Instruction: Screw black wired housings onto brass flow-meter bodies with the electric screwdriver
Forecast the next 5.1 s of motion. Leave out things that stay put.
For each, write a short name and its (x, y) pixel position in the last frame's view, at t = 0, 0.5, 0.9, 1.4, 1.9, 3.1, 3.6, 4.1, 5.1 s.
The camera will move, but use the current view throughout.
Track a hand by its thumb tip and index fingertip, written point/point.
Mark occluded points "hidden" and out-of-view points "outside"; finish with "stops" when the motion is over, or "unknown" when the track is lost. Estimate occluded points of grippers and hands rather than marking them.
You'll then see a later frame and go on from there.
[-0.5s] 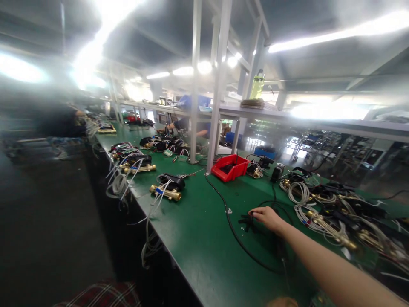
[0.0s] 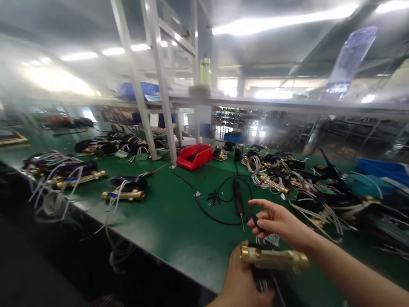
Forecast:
small black plastic clamp strip: (257, 223) hidden hidden hidden (279, 277) hidden hidden hidden hidden
left hand: (271, 292)/(256, 245) (275, 292)/(258, 250) (273, 293)/(261, 252) (274, 296)/(257, 247) (271, 295)/(255, 252) unknown

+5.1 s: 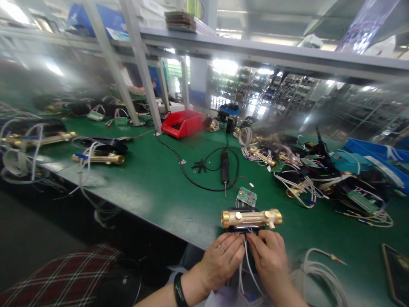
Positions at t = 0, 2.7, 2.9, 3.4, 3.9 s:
black corded electric screwdriver: (225, 167) (289, 161) (316, 203) (302, 206) (301, 207)
left hand: (239, 256)/(245, 248) (244, 245)/(252, 239) (247, 257)/(254, 241) stops
right hand: (253, 240)/(248, 235) (278, 157)/(278, 139) (287, 197)/(290, 178) (273, 203)/(275, 187) (270, 206)/(274, 192)

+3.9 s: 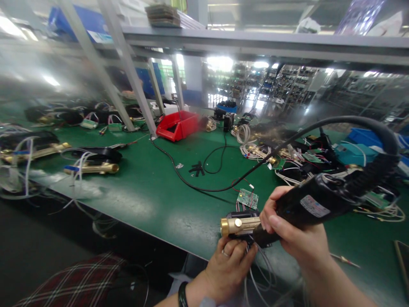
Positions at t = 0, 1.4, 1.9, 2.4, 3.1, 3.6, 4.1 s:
black corded electric screwdriver: (305, 207) hidden hidden (294, 214) (319, 225) (308, 217) (284, 223)
left hand: (250, 265)/(258, 250) (191, 175)/(188, 176) (192, 175)/(190, 176) (190, 206)/(188, 205) (236, 276)/(224, 258) unknown

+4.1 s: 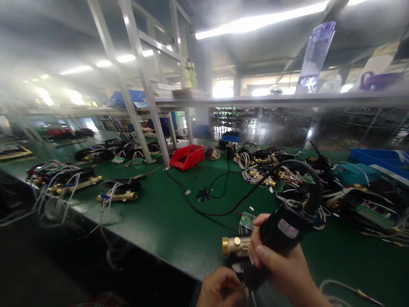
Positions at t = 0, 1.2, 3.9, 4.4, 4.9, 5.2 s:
brass flow meter with black wired housing: (243, 247) (240, 247) hidden hidden (161, 180) (161, 180)
brass flow meter with black wired housing: hidden hidden (298, 197) (298, 197) (304, 202) (306, 212)
black corded electric screwdriver: (278, 239) (272, 227) (253, 193) stops
right hand: (258, 246)/(257, 223) (238, 240)/(241, 229) unknown

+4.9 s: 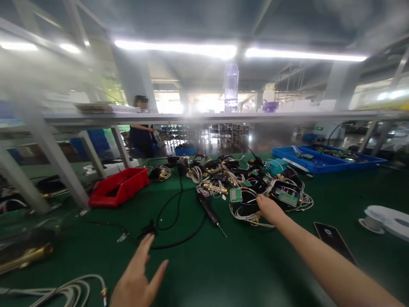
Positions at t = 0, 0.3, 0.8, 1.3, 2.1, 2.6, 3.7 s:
brass flow meter with black wired housing: (249, 203) (251, 212) (234, 253) (235, 269) (231, 288) (232, 287) (239, 295)
right hand: (258, 209)/(256, 201) (263, 216)/(256, 205) (221, 292)/(217, 277) (233, 233)/(231, 242) (227, 224)/(224, 228) (225, 243)/(224, 254) (234, 247)/(225, 258)

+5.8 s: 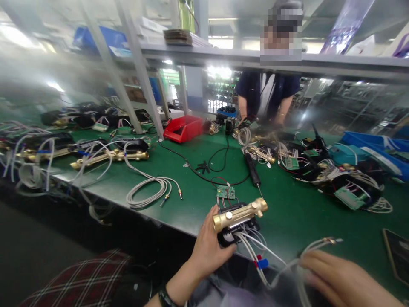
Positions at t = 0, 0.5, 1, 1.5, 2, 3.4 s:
left hand: (229, 246)/(220, 211) (236, 243)/(224, 210) (236, 242)/(224, 211) (236, 242)/(225, 211) (235, 240)/(225, 210) (238, 232)/(224, 208)
right hand: (311, 276)/(302, 268) (251, 245)/(241, 241) (248, 237)/(243, 238) (251, 237)/(247, 243) (246, 248)/(241, 251) (249, 254)/(244, 239)

